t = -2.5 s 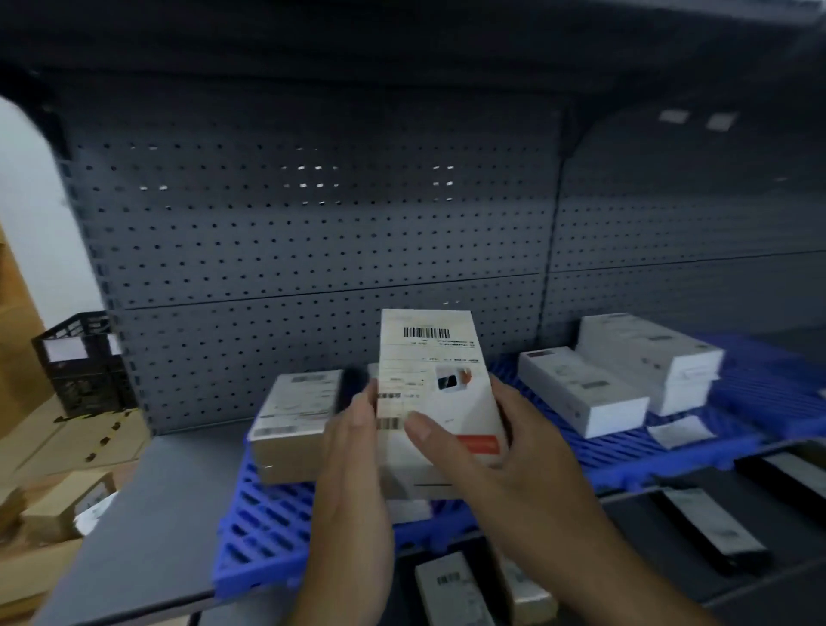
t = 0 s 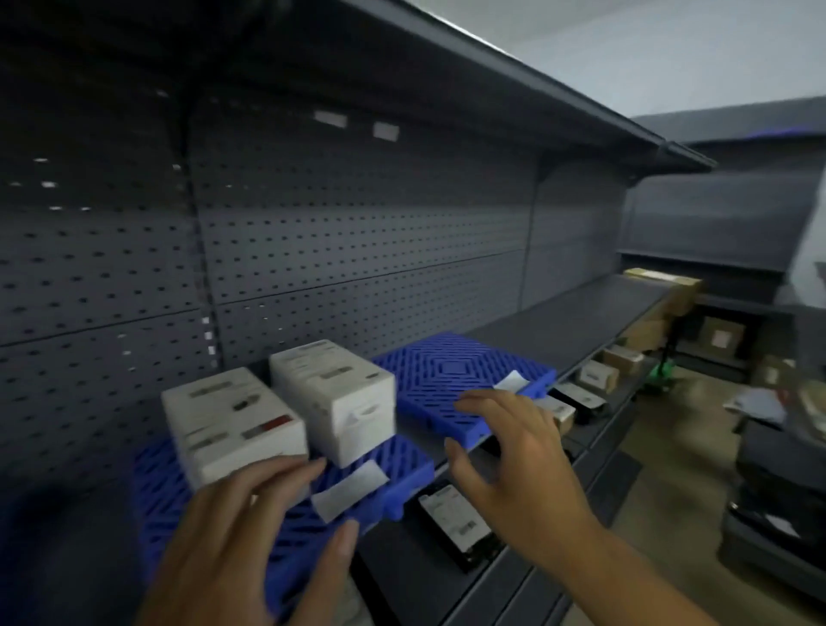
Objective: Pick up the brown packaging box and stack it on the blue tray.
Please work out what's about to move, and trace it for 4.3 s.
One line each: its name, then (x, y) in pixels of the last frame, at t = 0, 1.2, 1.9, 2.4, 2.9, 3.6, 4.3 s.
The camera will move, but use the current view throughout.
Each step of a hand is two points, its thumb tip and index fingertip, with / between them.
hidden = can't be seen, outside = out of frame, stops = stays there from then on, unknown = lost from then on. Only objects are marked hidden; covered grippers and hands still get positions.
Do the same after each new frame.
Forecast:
left hand: (378, 513)/(354, 455) (718, 347)/(696, 340) (708, 329)/(679, 327) (666, 328)/(640, 330) (651, 331)/(628, 335) (607, 364)/(583, 377) (618, 361)/(603, 370)
right hand: (461, 442)/(464, 408) (721, 372)/(724, 358) (717, 336)/(716, 331) (685, 332)/(681, 324) (662, 334)/(659, 330) (620, 359)/(624, 362) (630, 352)/(628, 354)

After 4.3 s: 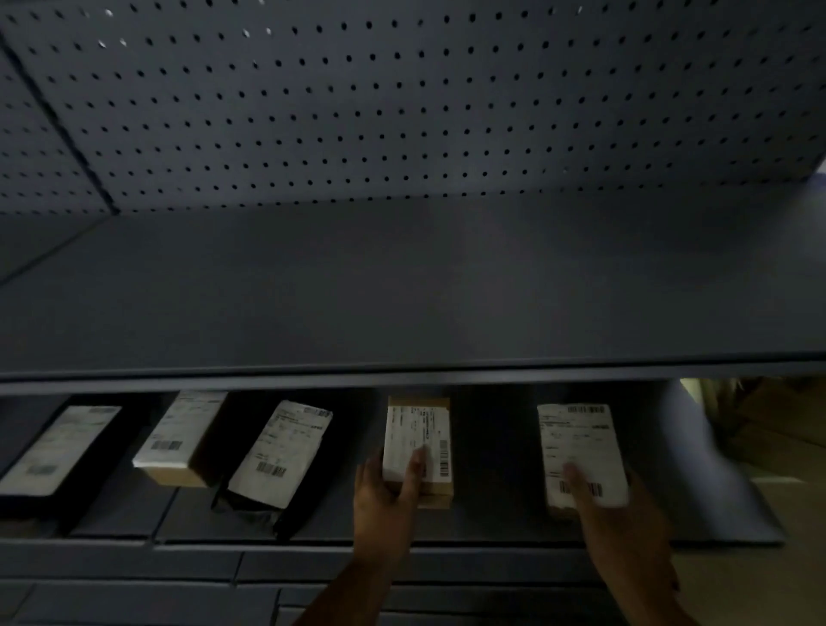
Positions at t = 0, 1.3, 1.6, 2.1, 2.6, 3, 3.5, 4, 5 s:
brown cardboard box with label: (581, 458) outside outside outside outside outside outside outside outside
brown cardboard box with label: (418, 450) hidden hidden hidden outside outside outside outside outside
right hand: (568, 466)/(590, 464) outside unknown

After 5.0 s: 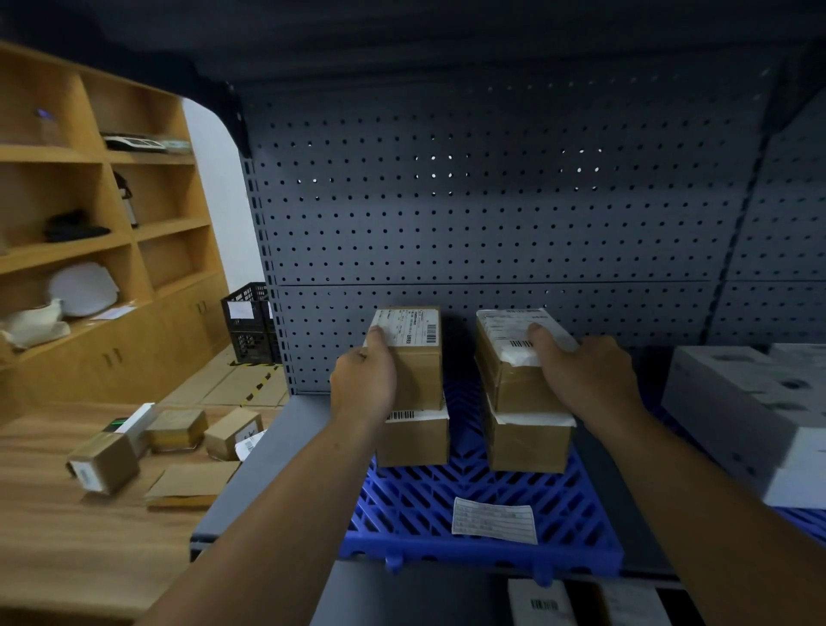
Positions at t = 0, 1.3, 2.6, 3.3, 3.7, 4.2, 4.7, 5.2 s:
flat white box with barcodes: (541, 604) (541, 604) (541, 604) (541, 604) (541, 604) outside outside outside
small brown cardboard box with label: (634, 618) (634, 618) (634, 618) (634, 618) (634, 618) outside outside outside
left hand: (372, 326)/(382, 371) (582, 415)/(580, 378) outside outside outside outside outside outside
right hand: (533, 323)/(550, 359) (684, 401)/(678, 423) outside outside outside/(648, 625) outside outside outside

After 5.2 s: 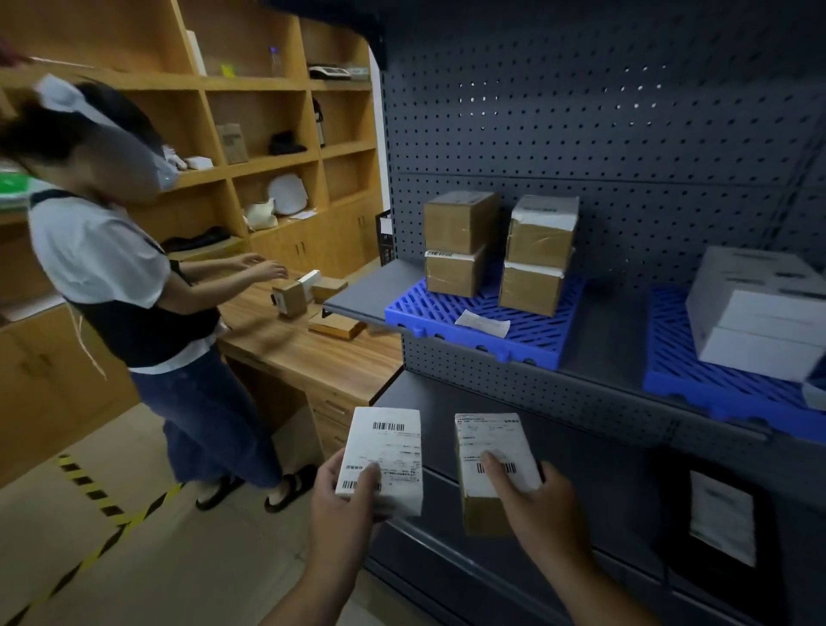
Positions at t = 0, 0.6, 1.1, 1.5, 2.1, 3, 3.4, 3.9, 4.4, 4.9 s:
flat white box with barcodes: (382, 459) (402, 238) (419, 157) (439, 144) (442, 150) (456, 156) (522, 130) (768, 183) (789, 242) (786, 256)
small brown cardboard box with label: (496, 469) (554, 224) (546, 152) (549, 162) (549, 179) (546, 178) (555, 183) stops
left hand: (370, 471)/(353, 454) (386, 234)/(371, 233) (408, 142)/(407, 149) (425, 132)/(427, 141) (429, 140)/(432, 148) (443, 144)/(445, 154) (502, 118)/(502, 126) (744, 174)/(746, 177) (761, 224)/(766, 253) (769, 243)/(757, 273)
right hand: (486, 457)/(505, 480) (549, 166)/(586, 212) (539, 103)/(565, 135) (539, 118)/(575, 148) (543, 135)/(578, 162) (553, 126)/(571, 168) (657, 101)/(676, 163) outside outside outside

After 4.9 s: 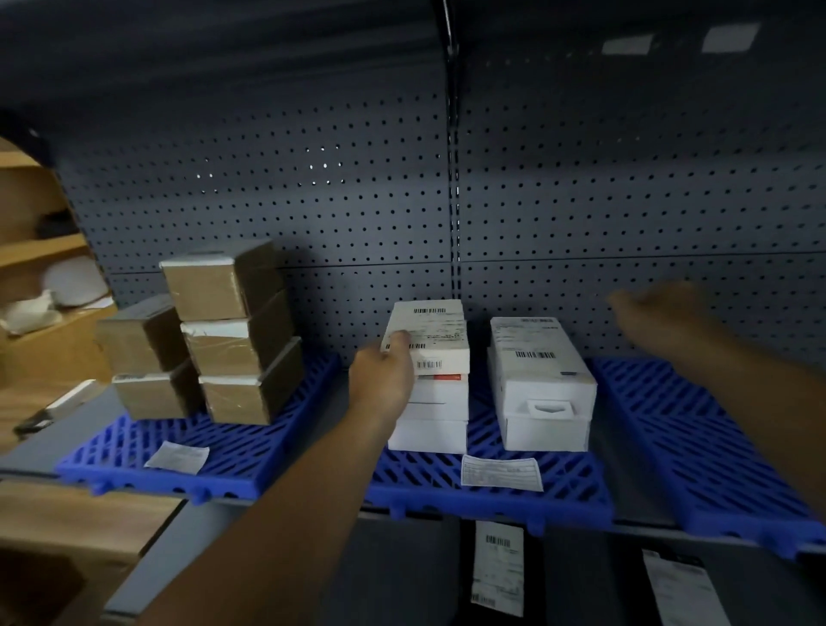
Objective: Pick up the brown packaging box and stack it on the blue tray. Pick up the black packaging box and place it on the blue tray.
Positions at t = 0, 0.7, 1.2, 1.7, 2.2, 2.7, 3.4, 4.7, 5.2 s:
black plastic-wrapped parcel: (499, 570) (499, 570) (499, 570) (499, 570) (499, 570) (499, 570) (522, 606) outside outside
black box with white label: (684, 590) (684, 590) (684, 590) (684, 590) (684, 590) (684, 590) (667, 614) outside outside
left hand: (403, 329)/(416, 352) (389, 326)/(391, 336) (496, 438)/(483, 408) outside outside/(502, 614) (536, 608)/(494, 587) outside/(489, 618) outside outside
right hand: (616, 295)/(628, 329) (624, 307)/(628, 335) (679, 394)/(673, 391) outside outside outside outside/(695, 619) outside outside

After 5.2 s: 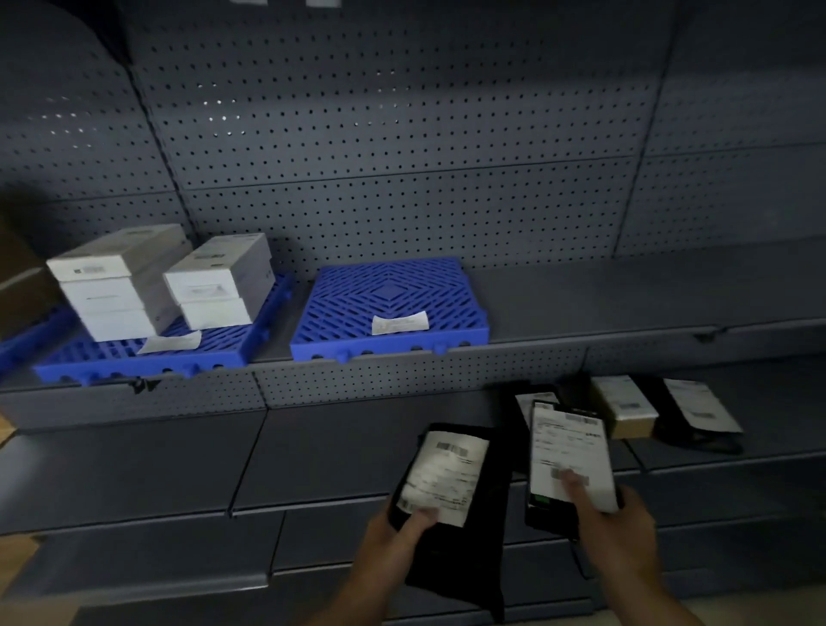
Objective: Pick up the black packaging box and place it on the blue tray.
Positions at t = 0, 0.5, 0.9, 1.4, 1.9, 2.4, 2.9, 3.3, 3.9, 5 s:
black plastic-wrapped parcel: (452, 506) (489, 285) (346, 253) (349, 284) (348, 289) (341, 275) stops
black box with white label: (569, 467) (625, 292) (474, 255) (433, 265) (432, 275) stops
left hand: (446, 512)/(437, 496) (466, 280)/(464, 277) (330, 237)/(330, 245) (331, 265)/(328, 267) (330, 270)/(325, 278) (397, 243)/(384, 224) (606, 321)/(608, 304) (716, 401)/(703, 388) (633, 404)/(610, 395) (586, 420)/(542, 410)
right hand: (581, 467)/(601, 483) (629, 292)/(645, 300) (489, 246)/(498, 254) (447, 256)/(449, 270) (448, 264)/(456, 283) (475, 259)/(475, 282) (671, 329)/(670, 338) (820, 410)/(815, 417) (795, 414)/(789, 426) (713, 408)/(738, 410)

